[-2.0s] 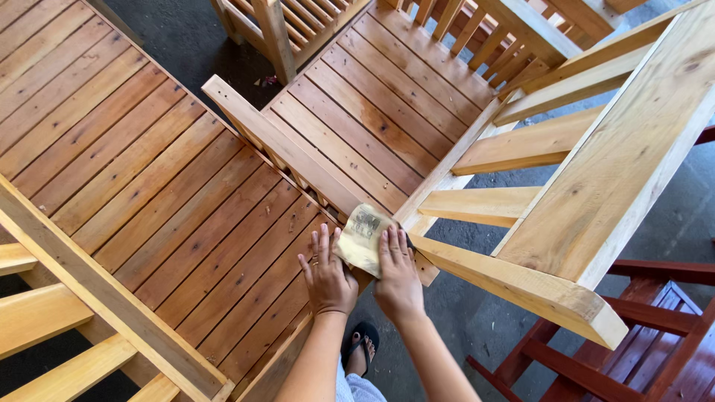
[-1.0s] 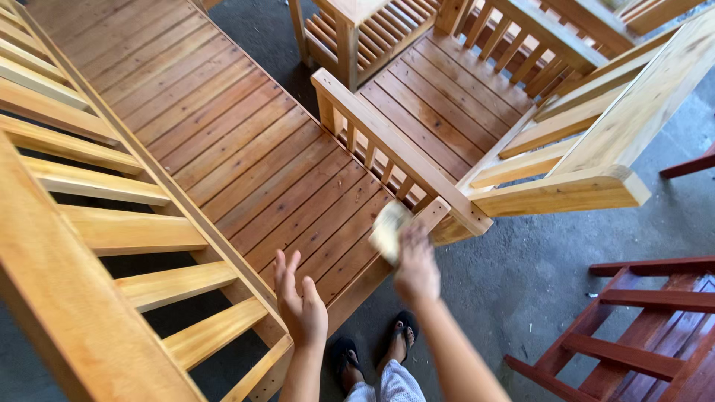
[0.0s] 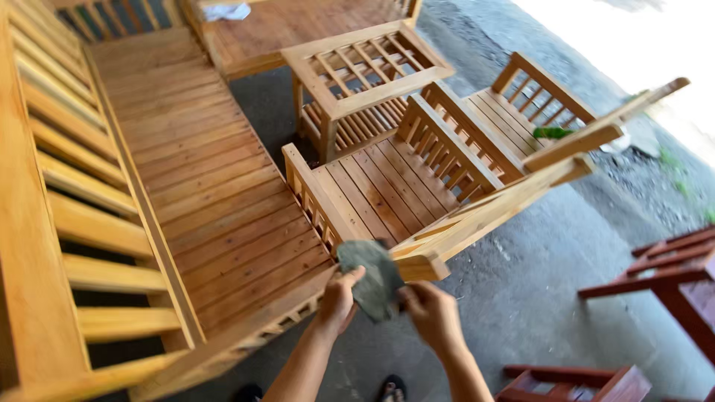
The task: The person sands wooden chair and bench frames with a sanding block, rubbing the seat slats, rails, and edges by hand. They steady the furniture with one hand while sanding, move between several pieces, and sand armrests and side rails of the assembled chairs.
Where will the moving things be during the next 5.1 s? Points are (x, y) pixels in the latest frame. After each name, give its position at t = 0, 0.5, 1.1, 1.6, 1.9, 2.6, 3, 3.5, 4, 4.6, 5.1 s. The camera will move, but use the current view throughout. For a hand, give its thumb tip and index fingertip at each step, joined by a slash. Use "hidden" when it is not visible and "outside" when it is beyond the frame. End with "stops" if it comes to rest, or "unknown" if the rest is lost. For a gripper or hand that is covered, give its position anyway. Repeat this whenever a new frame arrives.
folded yellow and dark gray sandpaper: (372, 279) (387, 256) (372, 260) (367, 258) (384, 259) (377, 255) (387, 264) (387, 267) (392, 265) (391, 266) (399, 264)
left hand: (355, 266)/(370, 267) (393, 247)/(381, 237) (367, 240)/(371, 237) (364, 244)/(369, 241) (389, 253)/(379, 251) (378, 246)/(369, 248) (384, 256)/(380, 252) (388, 260)/(385, 261) (399, 261)/(392, 257) (394, 260)/(396, 254) (404, 261)/(383, 258)
right hand: (408, 290)/(408, 288) (423, 225)/(424, 223) (410, 234)/(405, 231) (397, 232)/(396, 234) (395, 230)/(393, 233) (399, 229)/(398, 232) (402, 231)/(400, 234) (404, 231)/(401, 233) (407, 232)/(404, 234) (410, 231)/(405, 233) (413, 228)/(408, 231)

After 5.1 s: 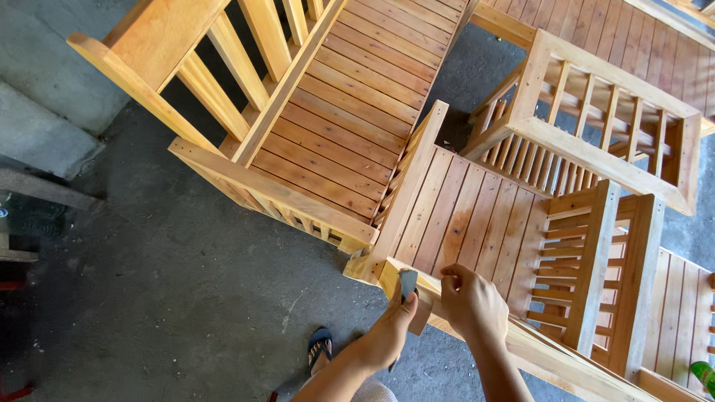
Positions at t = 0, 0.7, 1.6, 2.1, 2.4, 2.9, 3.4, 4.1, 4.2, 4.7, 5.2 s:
folded yellow and dark gray sandpaper: (407, 286) (424, 251) (412, 269) (404, 279) (415, 256) (414, 266) (395, 281) (406, 265) (403, 274) (407, 287) (395, 268)
left hand: (411, 288)/(403, 268) (426, 259)/(417, 236) (461, 281)/(443, 239) (413, 280)/(414, 257) (421, 274)/(414, 245) (419, 269)/(416, 239) (452, 295)/(441, 251) (440, 279)/(422, 240) (441, 289)/(424, 246) (433, 305)/(421, 263) (409, 260)/(429, 266)
right hand: (452, 277)/(446, 274) (458, 272)/(451, 268) (454, 274)/(456, 269) (449, 260)/(444, 258) (448, 260)/(442, 261) (449, 259)/(443, 259) (448, 258)/(445, 259) (447, 255)/(443, 255) (448, 255)/(442, 255) (449, 258)/(444, 260) (441, 261)/(435, 257)

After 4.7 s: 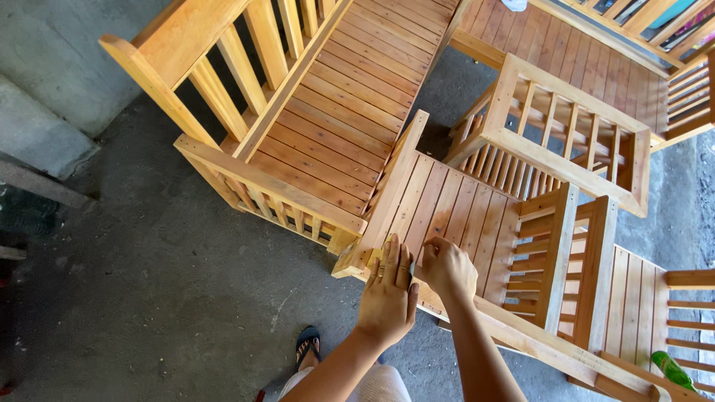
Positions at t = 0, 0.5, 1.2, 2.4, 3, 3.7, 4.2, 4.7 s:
folded yellow and dark gray sandpaper: (391, 268) (381, 258) (418, 262) (403, 243) (390, 250) (387, 278) stops
left hand: (414, 283)/(404, 247) (393, 249)/(412, 257) (421, 269)/(415, 248) (414, 234)/(405, 219) (406, 235)/(401, 235) (390, 275)/(397, 271) (386, 269)/(396, 285) (385, 279)/(387, 287)
right hand: (429, 246)/(425, 249) (422, 251)/(418, 248) (439, 239)/(430, 241) (455, 246)/(444, 254) (448, 252)/(437, 258) (444, 253)/(432, 259) stops

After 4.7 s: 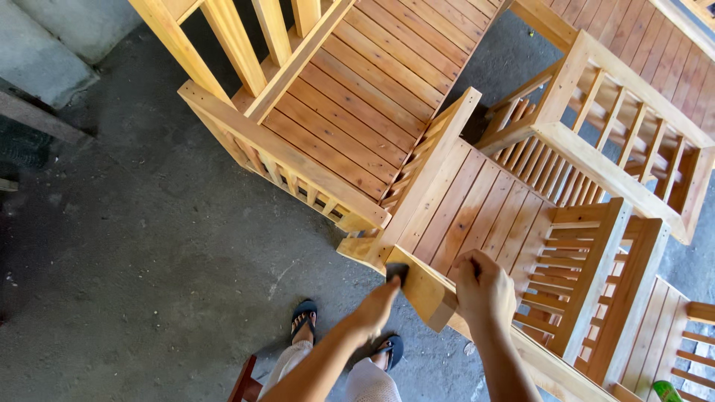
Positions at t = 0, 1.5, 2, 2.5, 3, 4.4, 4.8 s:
folded yellow and dark gray sandpaper: (397, 275) (409, 246) (414, 260) (398, 254) (394, 249) (384, 286) (395, 263)
left hand: (400, 276)/(399, 281) (418, 247)/(417, 265) (415, 258)/(412, 278) (403, 252)/(405, 276) (403, 238)/(409, 254) (389, 281)/(397, 287) (394, 265)/(405, 275)

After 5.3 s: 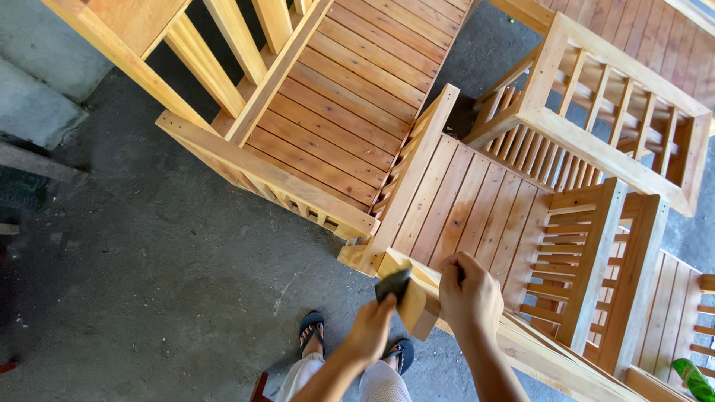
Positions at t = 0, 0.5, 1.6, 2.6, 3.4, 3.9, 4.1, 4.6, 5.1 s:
folded yellow and dark gray sandpaper: (392, 286) (398, 298) (415, 295) (394, 237) (466, 289) (493, 313) (374, 261) (561, 354) outside
left hand: (393, 297)/(398, 319) (396, 314)/(394, 331) (417, 318)/(426, 315) (423, 254)/(421, 229) (494, 331)/(509, 300) (495, 335)/(530, 323) (408, 265)/(408, 235) (588, 378)/(580, 352) (627, 335)/(609, 327)
right hand: (453, 264)/(447, 267) (454, 260)/(447, 264) (465, 256)/(453, 256) (525, 319)/(516, 310) (591, 395)/(586, 380) outside/(599, 395) (589, 387)/(583, 377) outside/(620, 390) outside

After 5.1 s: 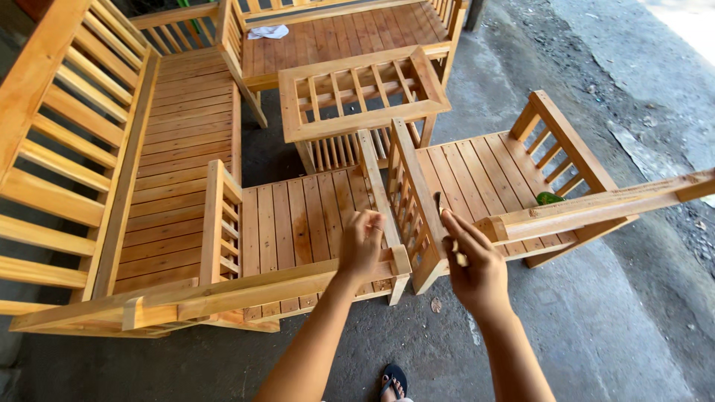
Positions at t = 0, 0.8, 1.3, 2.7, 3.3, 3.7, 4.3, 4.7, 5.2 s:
folded yellow and dark gray sandpaper: (442, 214) (391, 278) (387, 279) (386, 306) (377, 303) (378, 291) (385, 296) (377, 276) (385, 279)
left hand: (389, 219)/(388, 222) (361, 241)/(359, 237) (364, 247)/(354, 243) (365, 279)/(356, 269) (342, 270)/(347, 279) (345, 266)/(346, 276) (349, 271)/(356, 286) (348, 271)/(338, 284) (357, 273)/(341, 290)
right hand: (440, 244)/(438, 220) (389, 256)/(376, 248) (388, 277)/(372, 273) (389, 317)/(382, 288) (380, 292)/(373, 269) (380, 289)/(372, 264) (386, 306)/(378, 274) (371, 272)/(355, 291) (385, 273)/(370, 275)

